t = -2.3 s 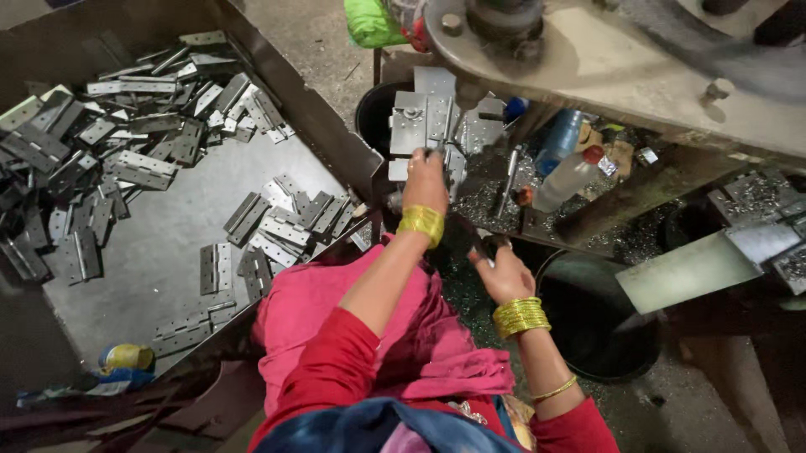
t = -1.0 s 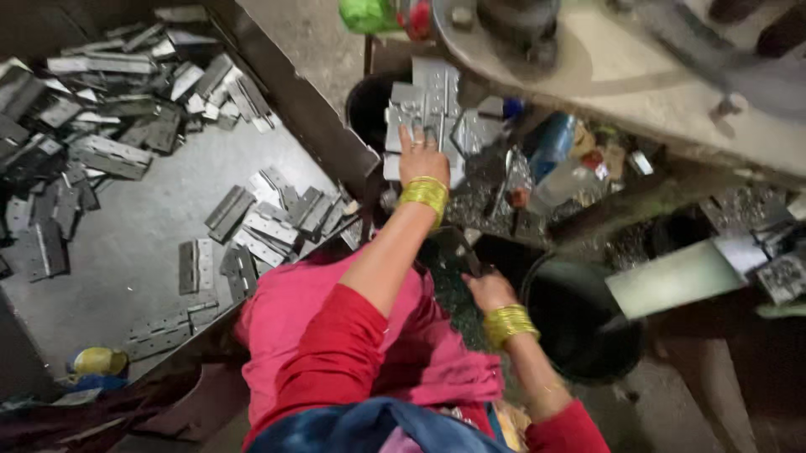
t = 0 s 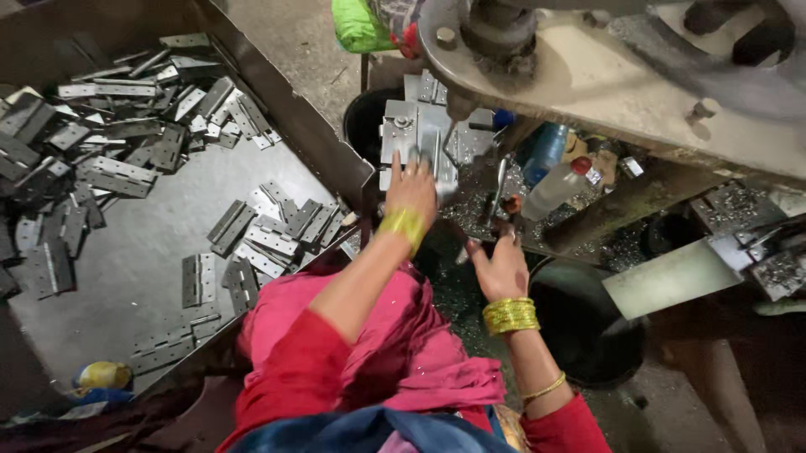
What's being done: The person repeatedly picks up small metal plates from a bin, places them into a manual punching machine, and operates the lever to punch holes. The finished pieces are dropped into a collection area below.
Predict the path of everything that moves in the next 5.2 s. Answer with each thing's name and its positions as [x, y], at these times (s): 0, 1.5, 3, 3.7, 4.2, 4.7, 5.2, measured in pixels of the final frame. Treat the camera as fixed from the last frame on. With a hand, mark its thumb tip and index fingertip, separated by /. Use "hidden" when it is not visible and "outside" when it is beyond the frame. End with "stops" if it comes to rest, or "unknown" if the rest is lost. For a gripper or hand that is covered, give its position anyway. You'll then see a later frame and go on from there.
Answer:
dark bent machine lever: [471, 242] [468, 268] [474, 258] [477, 259] [473, 253] stops
steel hinge plate: [428, 161] [422, 142] [438, 125] [438, 126] [438, 126] hidden hidden
steel hinge plate: hidden hidden hidden [320, 218] [382, 190] [436, 143] [434, 132]
left hand: [425, 188]/[423, 176] [437, 180]/[429, 165] [439, 151]/[433, 134] [314, 218]/[311, 216] [375, 202]/[377, 193] [447, 185]/[438, 184] [447, 175]/[436, 167]
right hand: [475, 247]/[502, 231] [467, 280]/[481, 274] [468, 275]/[481, 270] [471, 283]/[488, 277] [468, 271]/[484, 268] [469, 269]/[488, 260] [469, 277]/[484, 283]

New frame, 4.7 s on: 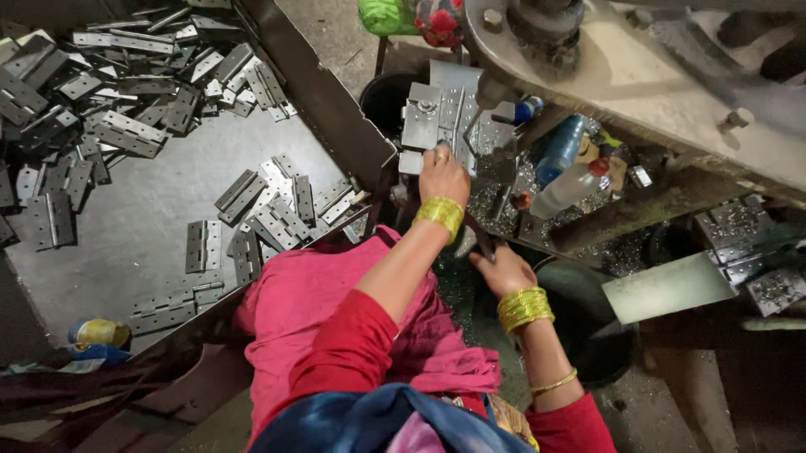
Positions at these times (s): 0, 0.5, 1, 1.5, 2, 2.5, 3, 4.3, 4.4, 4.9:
dark bent machine lever: [481, 239] [481, 243] [472, 261] [474, 257] [474, 258] [479, 243] [471, 266] [497, 229] [494, 228] [482, 243]
steel hinge plate: [453, 132] [452, 121] [453, 122] [453, 117] [452, 115] [452, 101] [455, 86] hidden hidden hidden
steel hinge plate: hidden hidden hidden hidden hidden hidden hidden [489, 137] [482, 138] [451, 137]
left hand: [460, 175]/[451, 174] [461, 165]/[451, 157] [457, 167]/[445, 159] [456, 164]/[446, 161] [449, 168]/[443, 166] [449, 155]/[445, 155] [448, 153]/[444, 141] [503, 155]/[489, 136] [478, 162]/[472, 145] [466, 168]/[451, 162]
right hand: [473, 261]/[492, 254] [471, 269]/[485, 276] [469, 267]/[485, 269] [467, 273]/[476, 269] [467, 270]/[476, 272] [466, 271]/[480, 279] [465, 270]/[478, 269] [488, 236]/[505, 228] [484, 243]/[504, 242] [468, 269]/[485, 272]

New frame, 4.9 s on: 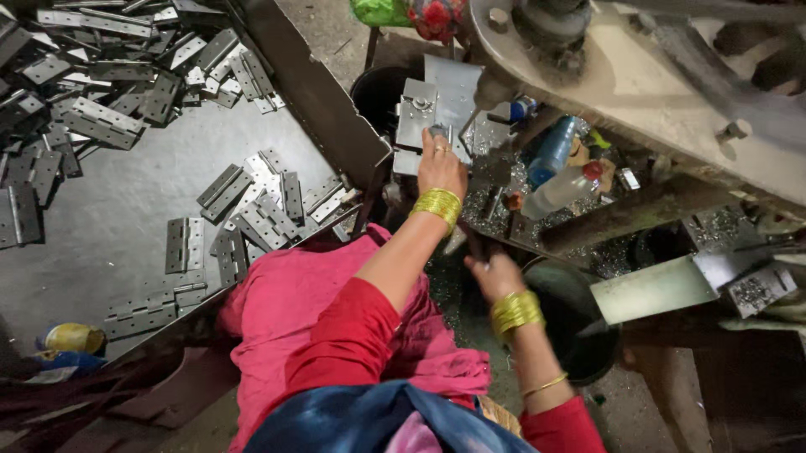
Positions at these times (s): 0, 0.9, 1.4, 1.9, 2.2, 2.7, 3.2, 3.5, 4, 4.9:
dark bent machine lever: [475, 243] [465, 262] [468, 262] [473, 247] [477, 244] [474, 243] [471, 242] [469, 243] [467, 244] [466, 250]
steel hinge plate: [447, 136] [446, 118] [453, 110] [448, 113] [448, 113] [448, 113] [448, 113] hidden hidden hidden
steel hinge plate: hidden hidden hidden hidden [251, 193] [457, 234] [453, 159] [455, 135] [448, 154] [444, 122]
left hand: [461, 168]/[446, 161] [449, 151]/[441, 140] [453, 147]/[451, 123] [298, 201]/[280, 187] [289, 191]/[287, 196] [435, 228]/[439, 212] [452, 200]/[454, 191] [437, 180]/[442, 167] [443, 197]/[443, 184] [445, 161]/[437, 145]
right hand: [461, 270]/[477, 272] [462, 271]/[476, 273] [464, 272]/[476, 274] [467, 275]/[483, 276] [471, 272]/[491, 278] [479, 250]/[485, 236] [484, 244]/[502, 221] [465, 251]/[475, 235] [459, 257]/[470, 240] [457, 269]/[472, 277]

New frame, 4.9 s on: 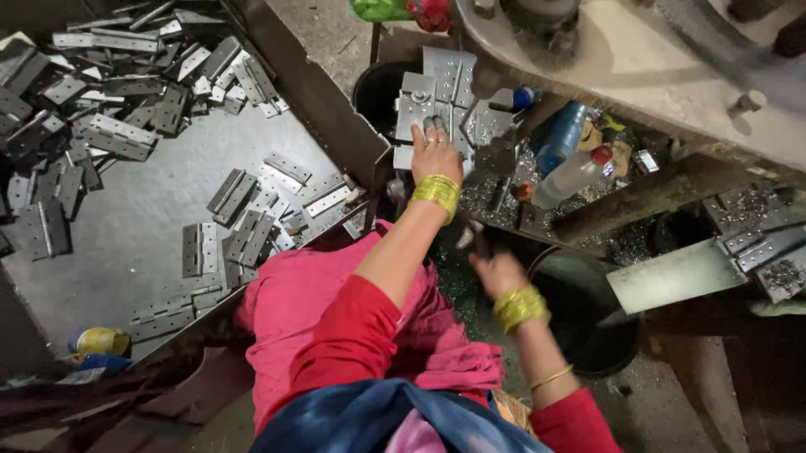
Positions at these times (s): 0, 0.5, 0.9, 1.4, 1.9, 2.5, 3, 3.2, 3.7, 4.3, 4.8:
dark bent machine lever: [479, 242] [472, 259] [472, 260] [478, 217] [475, 223] [481, 238] [478, 233] [474, 250] [481, 246] [480, 247] [476, 239]
steel hinge plate: [447, 113] [450, 85] [452, 72] [450, 61] [450, 61] [450, 61] hidden hidden hidden hidden hidden
steel hinge plate: hidden hidden hidden [447, 164] [439, 145] [444, 127] [445, 110] [446, 111] [451, 104] stops
steel hinge plate: hidden hidden hidden hidden hidden hidden hidden hidden hidden [331, 184] [345, 196]
left hand: [451, 153]/[443, 138] [450, 141]/[443, 127] [451, 131]/[445, 115] [444, 182]/[450, 171] [451, 178]/[442, 164] [449, 160]/[443, 153] [452, 147]/[444, 139] [452, 145]/[446, 134] [442, 161]/[438, 149] [328, 190]/[320, 184] [335, 195]/[337, 185]
right hand: [470, 261]/[486, 269] [471, 263]/[487, 265] [469, 268]/[486, 266] [482, 221]/[501, 210] [470, 233]/[485, 225] [473, 262]/[488, 260] [472, 264]/[484, 263] [471, 267]/[484, 262] [471, 270]/[485, 266] [478, 271]/[494, 268] [473, 261]/[486, 256]

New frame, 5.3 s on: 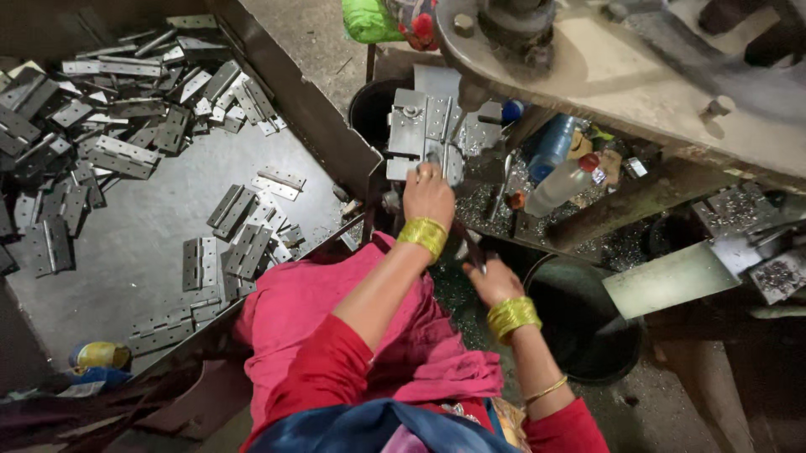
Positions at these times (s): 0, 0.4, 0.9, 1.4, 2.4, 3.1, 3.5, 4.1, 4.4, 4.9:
dark bent machine lever: [472, 248] [469, 262] [469, 260] [479, 242] [470, 225] [471, 227] [471, 264] [479, 242] [478, 252] [475, 256]
steel hinge plate: [437, 141] [436, 131] [436, 128] [440, 109] hidden hidden hidden hidden hidden hidden
steel hinge plate: hidden hidden hidden hidden [439, 163] [442, 162] [437, 138] [439, 126] [438, 123] [445, 117]
left hand: [447, 186]/[438, 181] [446, 172]/[436, 168] [447, 178]/[439, 177] [444, 160]/[436, 151] [432, 189]/[435, 177] [443, 187]/[437, 181] [448, 171]/[441, 166] [446, 161]/[439, 159] [444, 157]/[441, 146] [397, 204]/[398, 195]
right hand: [469, 266]/[484, 262] [464, 274]/[479, 271] [465, 273]/[481, 276] [468, 275]/[484, 280] [480, 230]/[524, 200] [465, 239]/[487, 236] [464, 280]/[480, 273] [471, 277]/[486, 274] [469, 280]/[482, 268] [471, 275]/[487, 276]

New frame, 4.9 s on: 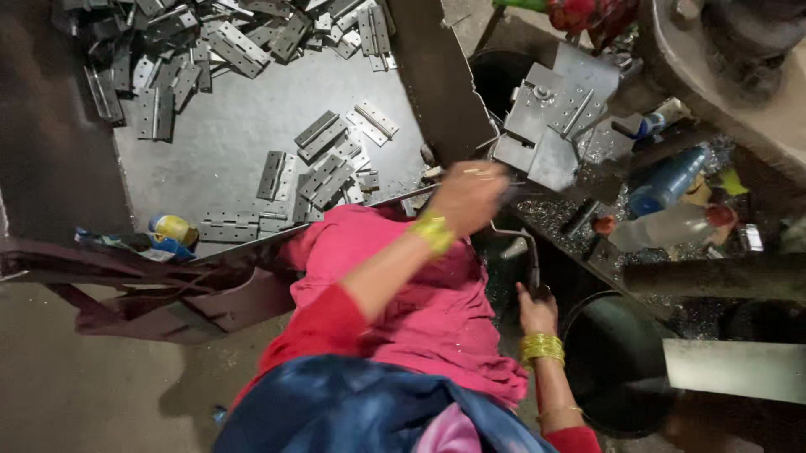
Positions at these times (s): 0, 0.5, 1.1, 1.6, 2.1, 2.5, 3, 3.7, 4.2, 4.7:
dark bent machine lever: [533, 264] [535, 263] [551, 250] [545, 256] [537, 265] [531, 269] [524, 275] [564, 251] [546, 254] [525, 276]
steel hinge plate: hidden [427, 172] [561, 132] [564, 116] [575, 103] [574, 101] [583, 80] [590, 68] stops
steel hinge plate: hidden hidden hidden hidden hidden hidden hidden [590, 154] [553, 147] [556, 128]
left hand: [483, 188]/[488, 178] [416, 168]/[415, 162] [549, 183]/[538, 175] [548, 173]/[542, 165] [551, 155]/[544, 149] [549, 157]/[541, 148] [557, 137]/[555, 123] [599, 172]/[604, 162] [548, 181]/[539, 179] [558, 168]/[550, 151]
right hand: [521, 282]/[536, 288] [521, 283]/[539, 283] [539, 268]/[560, 278] [524, 284]/[539, 287] [523, 286]/[535, 281] [519, 287]/[531, 290] [515, 288]/[530, 288] [559, 254]/[591, 249] [529, 273]/[543, 272] [525, 281]/[542, 284]

